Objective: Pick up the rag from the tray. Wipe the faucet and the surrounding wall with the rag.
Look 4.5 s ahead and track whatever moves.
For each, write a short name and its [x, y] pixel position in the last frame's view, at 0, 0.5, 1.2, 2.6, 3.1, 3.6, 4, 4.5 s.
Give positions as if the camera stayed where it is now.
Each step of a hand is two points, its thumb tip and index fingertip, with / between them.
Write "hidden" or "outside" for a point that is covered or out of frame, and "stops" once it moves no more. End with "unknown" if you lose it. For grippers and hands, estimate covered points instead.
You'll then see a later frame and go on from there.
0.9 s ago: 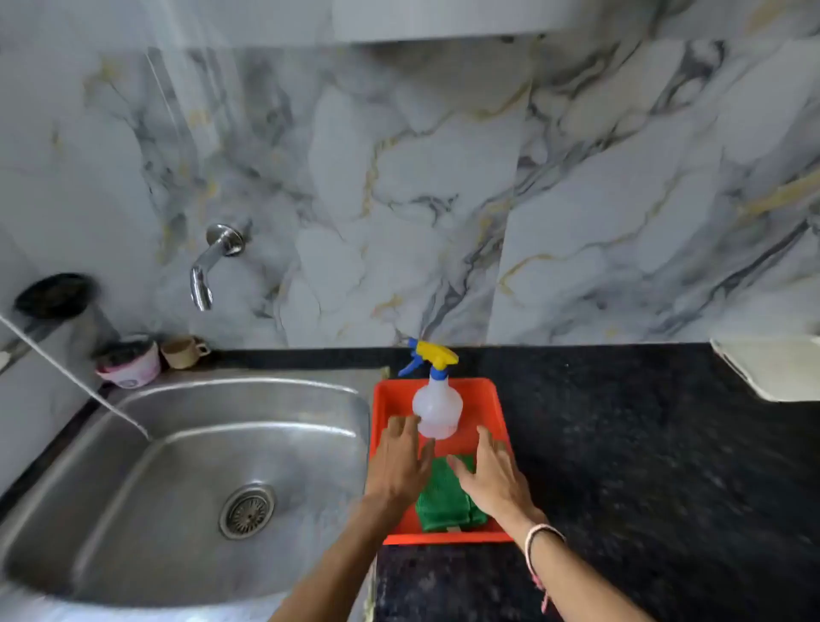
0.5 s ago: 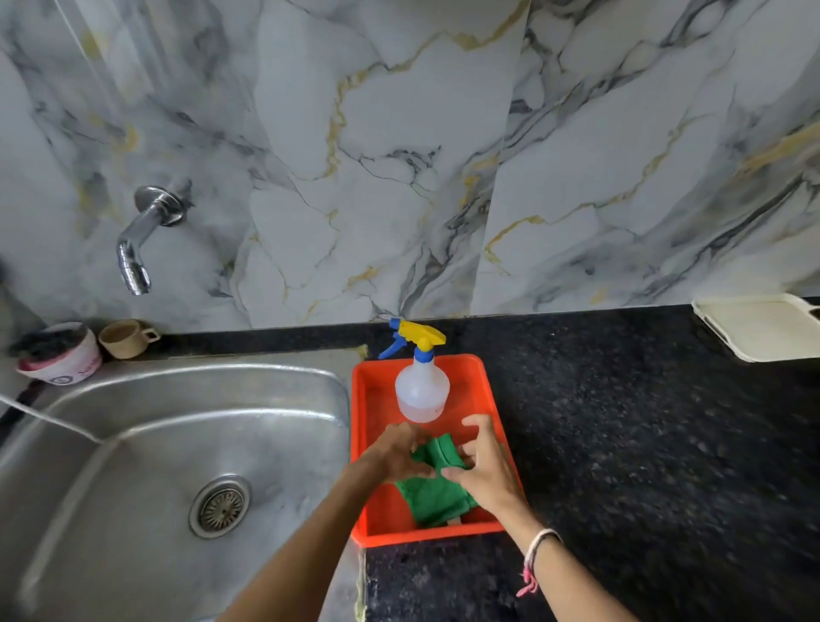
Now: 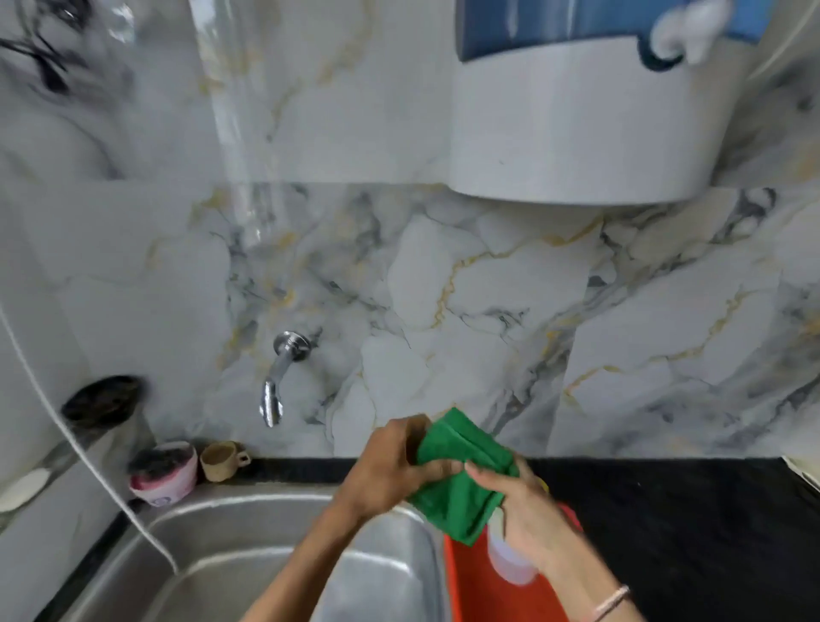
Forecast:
green rag: [461, 472] [309, 348] [274, 408] [258, 345] [256, 400] [263, 377] [260, 402] [238, 352]
left hand: [463, 465]/[441, 455] [235, 296]/[223, 267] [247, 288]/[233, 255] stops
right hand: [455, 475]/[449, 450] [333, 378]/[325, 338] [282, 423]/[290, 407] [241, 366]/[267, 347] [268, 423]/[249, 388] [308, 338]/[264, 363] [283, 374]/[269, 390] [228, 347]/[264, 338]

